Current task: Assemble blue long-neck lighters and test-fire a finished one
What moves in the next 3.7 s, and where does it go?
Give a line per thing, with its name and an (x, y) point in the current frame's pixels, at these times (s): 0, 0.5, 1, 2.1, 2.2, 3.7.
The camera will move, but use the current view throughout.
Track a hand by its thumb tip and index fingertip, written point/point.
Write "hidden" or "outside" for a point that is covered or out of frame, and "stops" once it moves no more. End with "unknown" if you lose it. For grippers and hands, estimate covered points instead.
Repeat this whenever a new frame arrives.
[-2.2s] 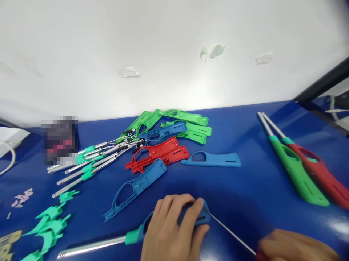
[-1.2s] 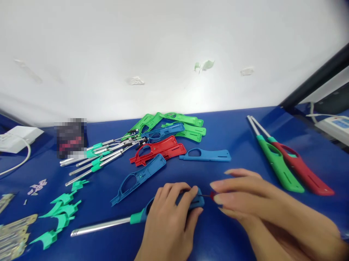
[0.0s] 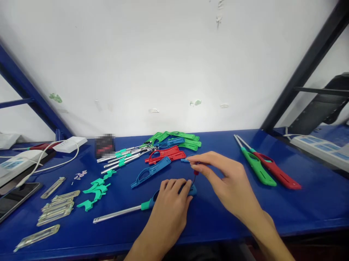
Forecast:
screwdriver with red and clear handle: (196, 173) (202, 169) (199, 170) (199, 169) (197, 173) (217, 163)
left hand: (192, 197)/(193, 184) (184, 198)/(192, 185) stops
right hand: (194, 165)/(188, 161) (194, 168)/(192, 163) (193, 166)/(187, 159) (193, 163)/(190, 161) (195, 162)/(187, 158) (217, 152)/(215, 153)

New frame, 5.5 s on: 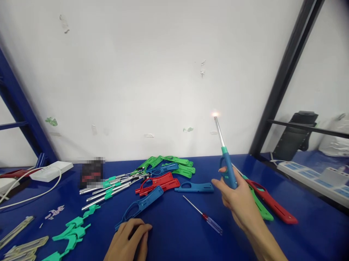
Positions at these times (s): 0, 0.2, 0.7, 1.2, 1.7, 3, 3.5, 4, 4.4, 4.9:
assembled blue long-neck lighter: (226, 157) (225, 158) (225, 182) stops
blue lighter shell half: (141, 206) (141, 206) (141, 206) (143, 204) (152, 214) stops
blue lighter shell half: (195, 188) (195, 188) (195, 188) (192, 190) (193, 189) (180, 229) (172, 241) (170, 250) stops
metal nozzle tube with green collar and wires: hidden hidden hidden hidden hidden hidden hidden hidden (111, 185) (97, 182)
right hand: (211, 175)/(212, 174) (215, 175)/(218, 173) (225, 182)/(228, 176) (197, 197)/(196, 187) (198, 197)/(197, 186) (182, 205)/(182, 217) (175, 241)/(171, 232) (182, 228)/(178, 228) (182, 230)/(176, 228) (182, 218)/(175, 211)

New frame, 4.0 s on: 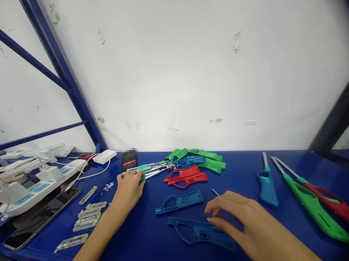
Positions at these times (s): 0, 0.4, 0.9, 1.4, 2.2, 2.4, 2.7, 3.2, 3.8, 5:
metal nozzle tube with green collar and wires: hidden (144, 170) (134, 165) (164, 198) (176, 207) (175, 210) (171, 217) (165, 223) (166, 222) (169, 225)
left hand: (145, 181)/(142, 173) (146, 179)/(144, 170) (127, 169)/(134, 162) (149, 202)/(159, 196) (172, 208)/(178, 198) (170, 211)/(177, 204) (166, 219)/(175, 212) (161, 224)/(168, 222) (150, 228)/(167, 220) (152, 236)/(167, 231)
right hand: (212, 219)/(208, 217) (211, 220)/(205, 216) (212, 209)/(204, 201) (197, 202)/(192, 190) (192, 206)/(192, 216) (191, 209)/(192, 215) (186, 217)/(184, 218) (187, 220)/(181, 214) (188, 225)/(180, 223) (189, 227)/(183, 227)

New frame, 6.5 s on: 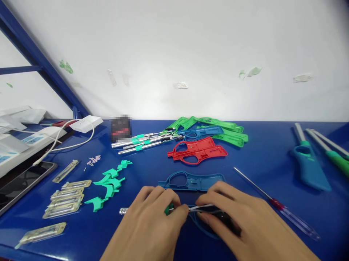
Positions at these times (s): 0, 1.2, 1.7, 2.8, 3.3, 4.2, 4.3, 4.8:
metal nozzle tube with green collar and wires: (173, 209) (174, 211) (172, 214) (170, 219) (172, 216) (174, 213) stops
left hand: (168, 215)/(185, 221) (169, 207)/(181, 221) (192, 208)/(200, 215) (183, 216)/(197, 219) (183, 217)/(200, 215) (195, 209)/(201, 218) (195, 208)/(202, 217) (192, 201)/(201, 212)
right hand: (206, 207)/(195, 211) (231, 220)/(229, 220) (227, 216)/(227, 212) (230, 203)/(229, 211) (229, 198)/(231, 205) (225, 198)/(227, 195) (226, 199)/(228, 196) (233, 206)/(233, 207)

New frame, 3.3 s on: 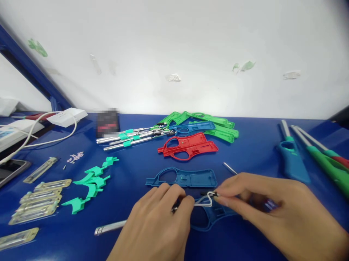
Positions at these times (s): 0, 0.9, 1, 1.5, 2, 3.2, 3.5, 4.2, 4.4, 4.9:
blue lighter shell half: (218, 213) (218, 213) (218, 213) (218, 213) (218, 213) (218, 213) (218, 213) (214, 223) (215, 222) (218, 216)
left hand: (171, 215)/(189, 212) (183, 207)/(190, 215) (183, 205)/(190, 214) (181, 199)/(190, 209) (184, 200)/(193, 207) (192, 211)/(201, 216) (187, 218)/(199, 221) (185, 215)/(199, 220) (198, 216)/(204, 222) (205, 219)/(214, 225)
right hand: (217, 194)/(220, 201) (214, 194)/(216, 191) (215, 195)/(217, 192) (221, 202)/(221, 203) (218, 202)/(214, 205) (217, 222)/(218, 231) (219, 222)/(223, 231) (220, 220)/(226, 227) (220, 222)/(227, 229) (229, 226)/(227, 228)

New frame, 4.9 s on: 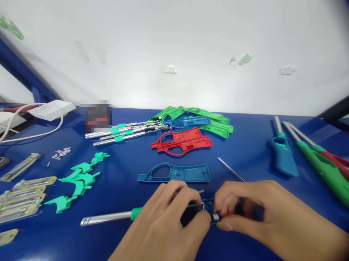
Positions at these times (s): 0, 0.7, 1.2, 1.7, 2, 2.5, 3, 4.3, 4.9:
blue lighter shell half: (210, 212) (212, 210) (210, 213) (204, 213) (203, 213) (205, 211) (207, 210) (209, 211) (202, 211)
metal nozzle tube with green collar and wires: (147, 212) (144, 218) (142, 221) (143, 212) (144, 210) (148, 204) (147, 205) (149, 202) (154, 202)
left hand: (197, 214)/(206, 219) (203, 224)/(208, 227) (189, 215)/(202, 213) (189, 217)/(187, 220) (187, 217)/(191, 222) (191, 212)/(189, 221) (186, 214)/(193, 217) (183, 205)/(188, 213) (68, 181)/(75, 177)
right hand: (220, 220)/(219, 222) (218, 224)/(222, 225) (207, 212)/(216, 211) (211, 211)/(218, 222) (210, 208)/(218, 220) (208, 207)/(221, 217) (206, 214)/(218, 218) (207, 218)/(213, 218) (202, 209)/(211, 214)

